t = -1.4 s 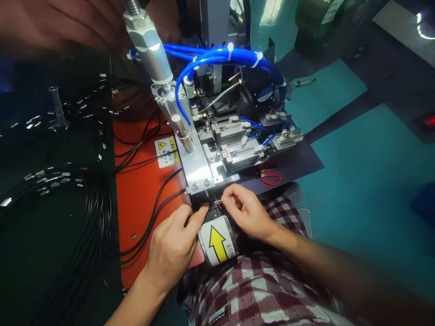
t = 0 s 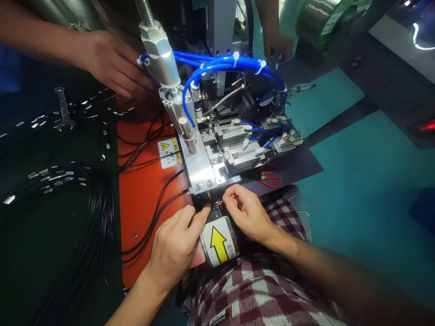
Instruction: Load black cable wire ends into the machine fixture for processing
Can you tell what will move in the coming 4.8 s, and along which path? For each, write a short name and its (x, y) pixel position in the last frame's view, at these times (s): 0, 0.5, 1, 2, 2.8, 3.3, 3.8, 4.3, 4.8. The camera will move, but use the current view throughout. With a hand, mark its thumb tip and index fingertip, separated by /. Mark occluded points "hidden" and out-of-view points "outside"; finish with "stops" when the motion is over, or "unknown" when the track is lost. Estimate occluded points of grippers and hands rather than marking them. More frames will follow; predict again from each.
left hand: (198, 221)/(208, 207) (200, 220)/(209, 206) (198, 221)/(208, 207) (197, 220)/(207, 207) (192, 217)/(206, 207) (202, 224)/(212, 206) (204, 219)/(218, 203) (206, 219)/(220, 203) (202, 221)/(218, 206)

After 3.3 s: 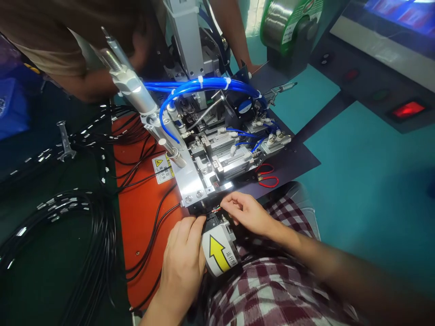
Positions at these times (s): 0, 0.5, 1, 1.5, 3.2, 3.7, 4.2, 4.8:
black cable with stripped wire ends: (213, 212) (216, 210) (216, 211) (214, 212) (152, 200) (149, 216) stops
black cable with stripped wire ends: hidden hidden hidden hidden hidden outside outside (203, 304)
left hand: (199, 235)/(207, 216) (201, 230)/(213, 212) (203, 229)/(215, 212) (199, 233)/(213, 215) (174, 224)/(185, 207) outside (102, 323)/(120, 282) (187, 320)/(184, 284)
right hand: (220, 205)/(222, 211) (216, 204)/(221, 212) (215, 203)/(221, 212) (216, 205)/(223, 212) (268, 204)/(264, 211) (276, 234)/(278, 242) outside (214, 301)/(210, 290)

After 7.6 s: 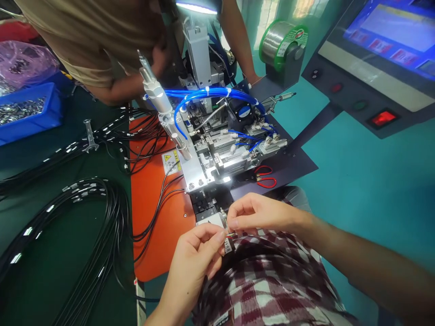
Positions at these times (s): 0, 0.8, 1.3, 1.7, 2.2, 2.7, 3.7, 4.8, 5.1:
black cable with stripped wire ends: (227, 231) (231, 240) (219, 228) (224, 234) (225, 234) (220, 231) stops
left hand: (227, 230)/(226, 242) (236, 236)/(230, 245) (217, 223)/(217, 232) (224, 228)/(222, 236) (226, 228)/(224, 240) (218, 225)/(218, 235) (215, 223)/(218, 236) (221, 226)/(218, 232) (221, 225)/(219, 233)
right hand: (229, 228)/(236, 235) (232, 231)/(237, 234) (225, 227)/(227, 230) (224, 230)/(232, 235) (230, 231)/(231, 236) (220, 229)/(226, 232) (221, 226)/(226, 231) (221, 227)/(224, 231) (222, 228)/(224, 235)

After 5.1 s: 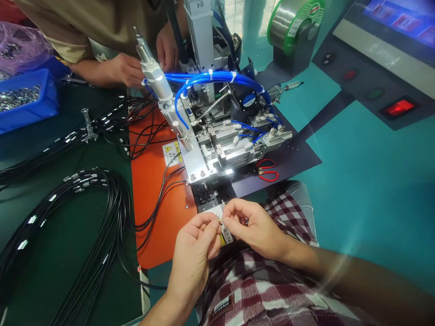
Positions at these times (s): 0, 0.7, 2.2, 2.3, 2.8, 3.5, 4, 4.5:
black cable with stripped wire ends: (221, 222) (220, 222) (221, 221) (221, 221) (222, 222) (223, 221) (224, 222) (212, 194)
left hand: (222, 216)/(220, 224) (222, 218)/(221, 225) (221, 217)/(221, 225) (220, 218)/(221, 225) (220, 219)/(222, 228) (223, 220)/(222, 229) (224, 219)/(219, 225) (202, 204)/(211, 200)
right hand: (223, 219)/(225, 225) (224, 216)/(226, 223) (221, 221)/(225, 223) (223, 222)/(226, 224) (224, 219)/(226, 223) (226, 218)/(228, 224) (224, 220)/(233, 225) (214, 190)/(223, 197)

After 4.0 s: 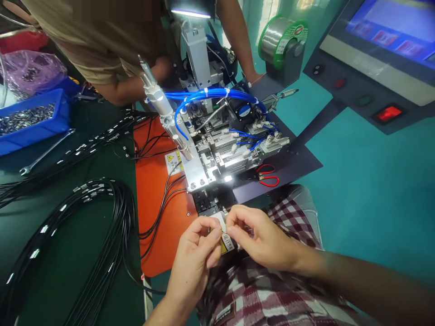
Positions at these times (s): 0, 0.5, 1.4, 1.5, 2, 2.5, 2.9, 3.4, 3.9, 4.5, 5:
black cable with stripped wire ends: (224, 229) (212, 202) stops
left hand: (223, 227)/(219, 232) (203, 211)/(212, 207) (201, 220)/(211, 202) (201, 219)/(212, 201) (201, 219)/(212, 201) (203, 217)/(212, 201) (203, 214)/(212, 200) (203, 213)/(213, 200) (203, 213)/(213, 200) (201, 219)/(213, 201) (200, 210)/(211, 203)
right hand: (224, 227)/(232, 232) (214, 198)/(223, 204) (213, 194)/(220, 201) (213, 194)/(220, 201) (214, 194)/(219, 200) (219, 195)/(220, 201) (219, 195)/(220, 200) (221, 196)/(221, 201) (217, 196)/(219, 201) stops

